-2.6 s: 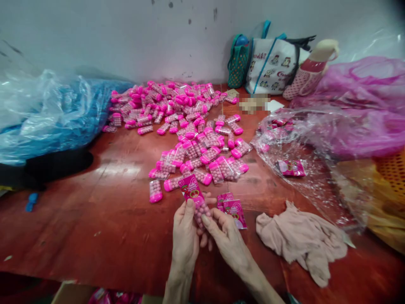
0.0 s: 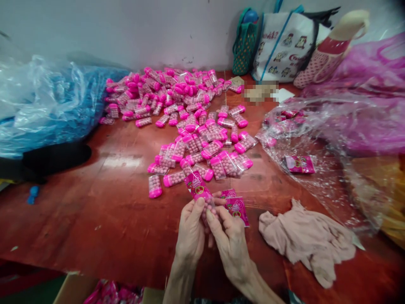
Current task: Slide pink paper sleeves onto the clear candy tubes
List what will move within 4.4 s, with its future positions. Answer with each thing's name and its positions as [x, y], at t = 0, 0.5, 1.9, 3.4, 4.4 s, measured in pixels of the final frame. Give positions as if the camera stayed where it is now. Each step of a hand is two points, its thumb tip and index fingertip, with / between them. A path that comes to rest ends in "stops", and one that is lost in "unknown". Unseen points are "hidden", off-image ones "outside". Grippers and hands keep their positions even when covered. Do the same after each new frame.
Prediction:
clear candy tube with pink cap: [206, 207] [204, 210] [215, 211] [218, 226] [212, 209]
pink printed sleeve: [197, 186] [193, 191] [220, 193] [215, 206] [215, 217]
left hand: [205, 199]/[214, 197] [207, 200]/[219, 203] [221, 221]/[222, 218] [211, 211]/[221, 207] [214, 210]/[217, 208]
right hand: [208, 213]/[205, 221] [205, 215]/[201, 222] [215, 204]/[216, 212] [217, 208]/[217, 228] [210, 228]/[208, 221]

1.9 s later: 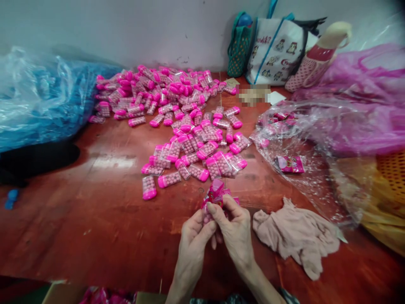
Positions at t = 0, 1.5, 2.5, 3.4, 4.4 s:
clear candy tube with pink cap: [211, 211] [214, 225] [208, 209] [212, 223] [217, 235]
pink printed sleeve: [216, 193] [211, 206] [211, 217] [210, 228] [215, 244]
left hand: [217, 221]/[218, 218] [207, 211]/[217, 207] [210, 210]/[213, 208] [210, 231]/[214, 224] [206, 233]/[215, 226]
right hand: [211, 204]/[212, 212] [213, 208]/[213, 228] [206, 228]/[204, 221] [207, 227]/[204, 215] [216, 228]/[217, 206]

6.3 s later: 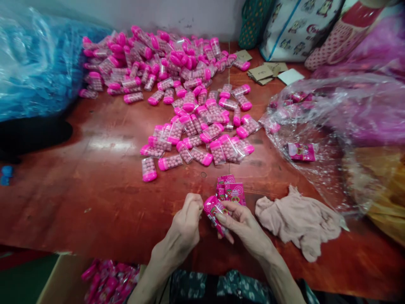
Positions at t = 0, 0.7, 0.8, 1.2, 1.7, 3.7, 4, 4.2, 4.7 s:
pale pink cloth: [299, 220] [299, 220] [299, 220] [299, 220] [299, 220] [304, 218] [308, 221] [319, 227] [310, 228]
left hand: [197, 210]/[206, 215] [208, 211]/[214, 213] [207, 211]/[212, 216] [205, 216]/[207, 226] [208, 216]/[209, 226] unknown
right hand: [218, 214]/[211, 211] [225, 213]/[214, 210] [225, 215]/[215, 211] [223, 220]/[214, 218] [228, 217]/[222, 202] [288, 213]/[284, 206] [297, 212]/[283, 213] [303, 219]/[286, 218] [253, 205]/[257, 207]

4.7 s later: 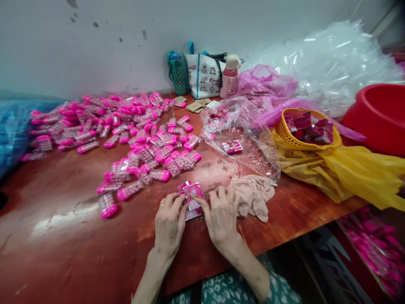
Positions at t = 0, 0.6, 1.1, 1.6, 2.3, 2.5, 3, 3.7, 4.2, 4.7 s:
pink printed sleeve: [194, 197] [193, 205] [198, 199] [194, 210] [190, 211] [189, 209] [168, 210] [154, 205] [160, 206] [162, 206]
clear candy tube with pink cap: [191, 160] [191, 160] [191, 160] [191, 160] [191, 160] [191, 160] [191, 160] [196, 179] [186, 211] [182, 217]
left hand: [188, 205]/[189, 198] [189, 214]/[190, 200] [186, 213]/[182, 197] [192, 205]/[191, 207] [185, 209]/[177, 202] [186, 213]/[181, 216] [164, 205]/[161, 203] [145, 203]/[141, 203] [157, 202]/[156, 199] [163, 203]/[159, 192]
right hand: [204, 195]/[210, 197] [199, 198]/[196, 204] [206, 197]/[202, 202] [192, 214]/[195, 221] [196, 208]/[195, 217] [196, 209]/[193, 216] [195, 173]/[191, 174] [192, 185]/[192, 177] [185, 220]/[183, 206] [188, 221]/[184, 209]

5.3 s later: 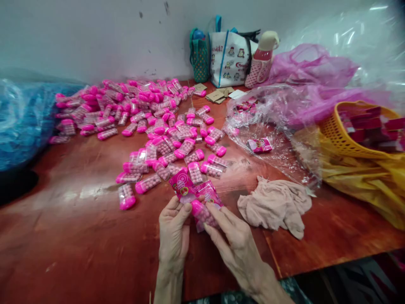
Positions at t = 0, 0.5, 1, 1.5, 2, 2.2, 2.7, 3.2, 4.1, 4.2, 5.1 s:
pink printed sleeve: [183, 187] [176, 193] [205, 199] [202, 219] [203, 213] [192, 214] [179, 204] [182, 203] [185, 210] [185, 209] [186, 206]
clear candy tube with pink cap: [204, 214] [221, 200] [229, 194] [229, 194] [229, 194] [228, 193] [226, 201] [213, 211] [212, 215] [214, 214] [213, 211]
left hand: [192, 202]/[188, 193] [186, 201]/[185, 198] [209, 214]/[208, 211] [200, 221]/[198, 212] [200, 220]/[206, 221] [190, 215]/[191, 213] [174, 203]/[169, 199] [176, 204]/[171, 201] [181, 206]/[183, 201] [180, 206]/[183, 200] [183, 206]/[185, 200]
right hand: [212, 227]/[205, 204] [227, 209]/[223, 192] [208, 208]/[210, 218] [210, 214]/[204, 222] [210, 218]/[206, 222] [224, 204]/[220, 203] [224, 210]/[227, 195] [212, 219]/[214, 203] [210, 222]/[210, 208] [211, 219]/[211, 207] [210, 216]/[210, 204]

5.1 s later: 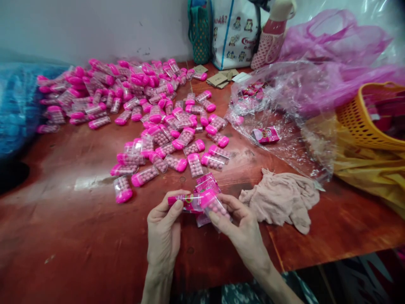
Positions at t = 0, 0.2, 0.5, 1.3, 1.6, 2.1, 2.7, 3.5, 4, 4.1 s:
pink printed sleeve: [185, 202] [185, 203] [187, 201] [189, 189] [189, 188] [192, 187] [194, 184] [201, 179] [227, 185] [227, 185]
clear candy tube with pink cap: [215, 207] [213, 209] [214, 208] [214, 211] [216, 209] [215, 207] [213, 204] [215, 197] [224, 212] [224, 211]
left hand: [182, 202]/[184, 195] [183, 202]/[185, 192] [191, 202]/[181, 189] [200, 192]/[206, 190] [204, 196]/[211, 189] [205, 196]/[212, 190] [203, 196]/[211, 193] [209, 197]/[219, 192] [229, 215]/[232, 211] [228, 213]/[230, 210]
right hand: [212, 213]/[212, 199] [210, 216]/[210, 201] [215, 215]/[213, 197] [211, 218]/[209, 199] [214, 216]/[210, 196] [212, 215]/[213, 202] [213, 210]/[212, 218] [213, 207]/[209, 210] [234, 192]/[225, 209] [232, 195]/[224, 209]

